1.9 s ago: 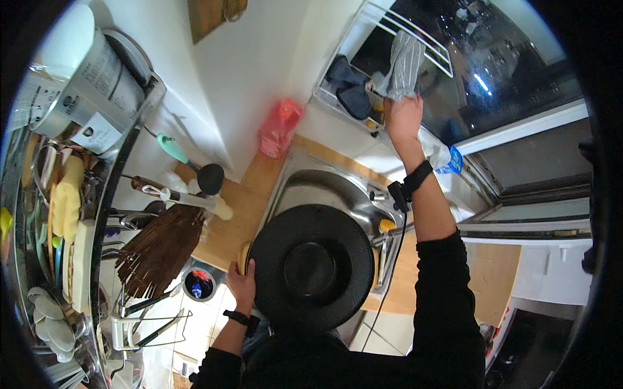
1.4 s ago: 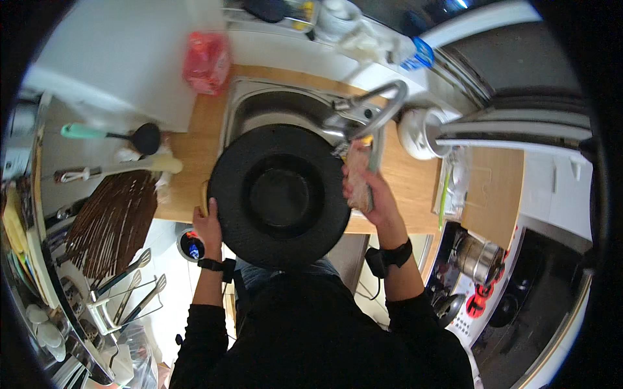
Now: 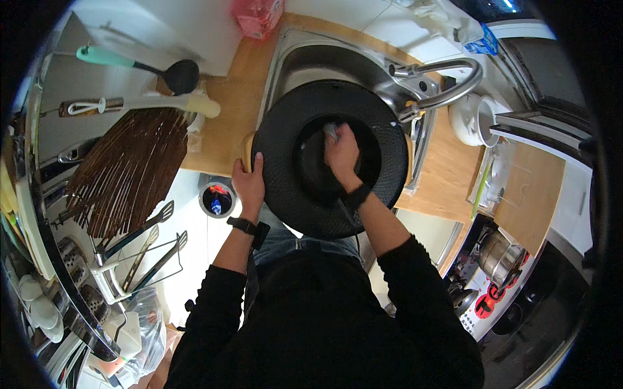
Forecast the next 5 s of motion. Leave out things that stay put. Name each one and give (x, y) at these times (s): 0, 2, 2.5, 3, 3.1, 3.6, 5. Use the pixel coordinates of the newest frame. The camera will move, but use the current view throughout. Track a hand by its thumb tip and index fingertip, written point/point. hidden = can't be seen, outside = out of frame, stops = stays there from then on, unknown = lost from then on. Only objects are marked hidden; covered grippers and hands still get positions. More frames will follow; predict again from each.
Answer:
gray and orange scouring cloth: (331, 130) (348, 151) (326, 141) (276, 121) (272, 160) (296, 102) (377, 196)
right hand: (325, 136)/(331, 132) (348, 160)/(341, 143) (331, 155)/(331, 137) (289, 134)/(284, 127) (287, 170)/(278, 165) (302, 123)/(289, 114) (384, 191)/(383, 184)

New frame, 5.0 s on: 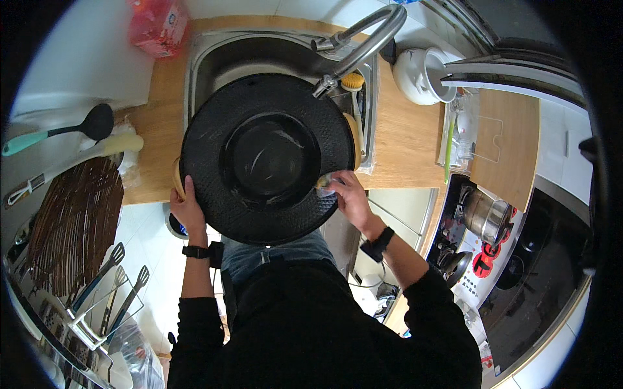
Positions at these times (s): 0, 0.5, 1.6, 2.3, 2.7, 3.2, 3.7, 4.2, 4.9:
black wok with wooden handles: (268, 159) (267, 159) (278, 158) (277, 144) (263, 137) (265, 140) stops
gray and orange scouring cloth: (326, 185) (314, 199) (221, 202) (212, 161) (318, 93) (243, 164) (230, 134) (285, 151) (235, 144)
left hand: (187, 177)/(189, 181) (187, 179)/(189, 183) (192, 172)/(206, 176) (196, 164)/(210, 177) (204, 172)/(205, 175) (207, 182)/(206, 183) (209, 184)/(209, 189) stops
right hand: (333, 177)/(330, 170) (326, 197)/(320, 188) (233, 202)/(222, 199) (232, 166)/(222, 163) (317, 104)/(319, 98) (258, 172)/(246, 159) (240, 144)/(233, 126) (291, 156)/(279, 149) (244, 165)/(237, 147)

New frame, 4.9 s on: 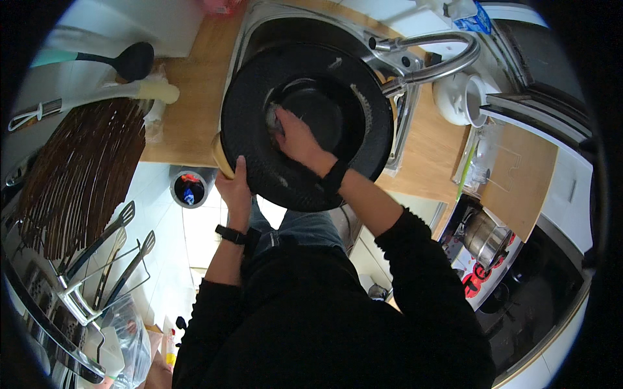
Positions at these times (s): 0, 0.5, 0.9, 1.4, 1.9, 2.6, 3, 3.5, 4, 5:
black wok with wooden handles: (308, 125) (307, 125) (307, 122) (307, 122) (307, 119) (310, 119) (309, 117) (306, 115) (307, 116) (305, 109)
gray and orange scouring cloth: (274, 119) (273, 116) (296, 94) (290, 70) (266, 86) (341, 160) (352, 153) (319, 165) (276, 82) (360, 111)
left hand: (242, 157)/(239, 162) (241, 162)/(238, 161) (245, 155)/(242, 159) (248, 152)/(246, 155) (249, 153)/(244, 155) (249, 150)/(242, 152) (254, 148)/(245, 150) (257, 149)/(254, 156) (259, 153)/(254, 159) (243, 150)/(239, 151)
right hand: (278, 142)/(274, 122) (284, 129)/(277, 110) (299, 102)/(300, 89) (304, 82)/(291, 70) (289, 94)/(273, 89) (344, 148)/(356, 154) (356, 144)/(368, 141) (328, 167)/(325, 150) (273, 85)/(293, 83) (371, 116)/(360, 104)

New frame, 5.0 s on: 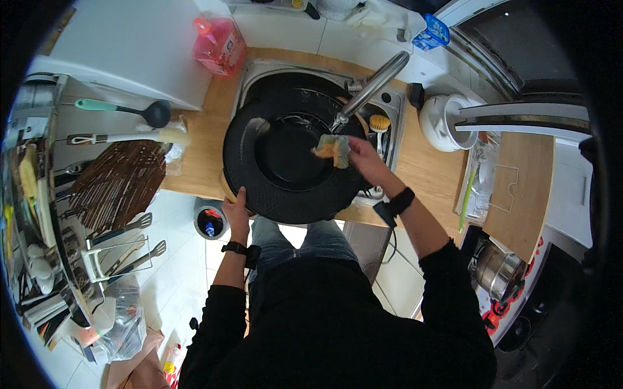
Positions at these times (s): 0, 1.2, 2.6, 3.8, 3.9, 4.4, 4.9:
black wok with wooden handles: (295, 153) (291, 168) (279, 171) (284, 170) stops
gray and orange scouring cloth: (333, 150) (390, 136) (367, 136) hidden hidden hidden hidden
left hand: (242, 187)/(241, 188) (230, 196)/(230, 195) (222, 208)/(223, 204) (226, 207)/(227, 205) stops
right hand: (342, 152)/(333, 143) (410, 148)/(388, 131) (369, 118)/(366, 121) (342, 88)/(342, 82) (344, 83)/(343, 81) (346, 89)/(349, 88) (335, 115)/(326, 114)

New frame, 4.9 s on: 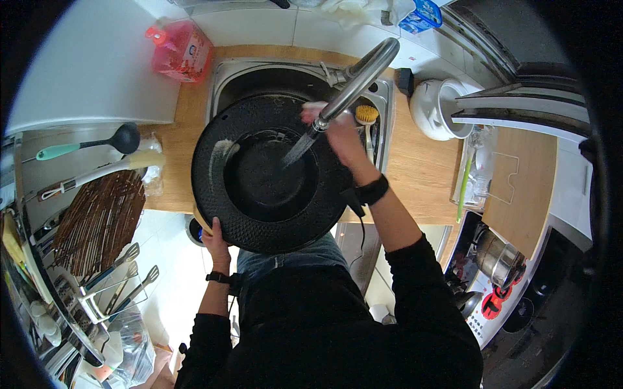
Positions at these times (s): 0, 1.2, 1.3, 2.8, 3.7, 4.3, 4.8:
white dish brush with yellow bristles: (367, 123) (367, 123) (367, 123) (289, 156) (250, 193) (270, 195) (288, 192)
left hand: (215, 219)/(217, 216) (218, 218)/(218, 214) (217, 218)/(218, 214) (226, 212)/(215, 204) stops
right hand: (317, 114)/(307, 113) (296, 151)/(294, 149) (304, 151)/(304, 150) (317, 192)/(309, 167) (267, 214)/(262, 194) (293, 219)/(289, 200) (321, 208)/(306, 191)

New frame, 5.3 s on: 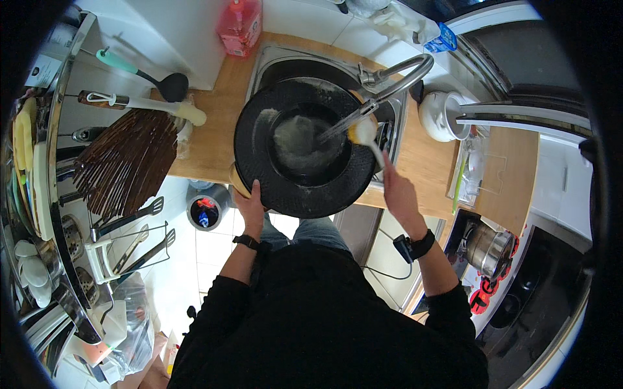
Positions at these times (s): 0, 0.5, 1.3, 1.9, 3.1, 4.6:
white dish brush with yellow bristles: (368, 137) (298, 89) (366, 129) (363, 169) (253, 135) (402, 143)
left hand: (256, 180)/(244, 175) (258, 183)/(241, 175) (263, 177)/(247, 173) (261, 179)/(247, 178) (254, 185)/(257, 179) (256, 185)/(247, 183)
right hand: (385, 176)/(387, 153) (326, 119)/(321, 98) (382, 154)/(378, 135) (382, 205)/(378, 182) (291, 153)/(275, 135) (405, 175)/(405, 172)

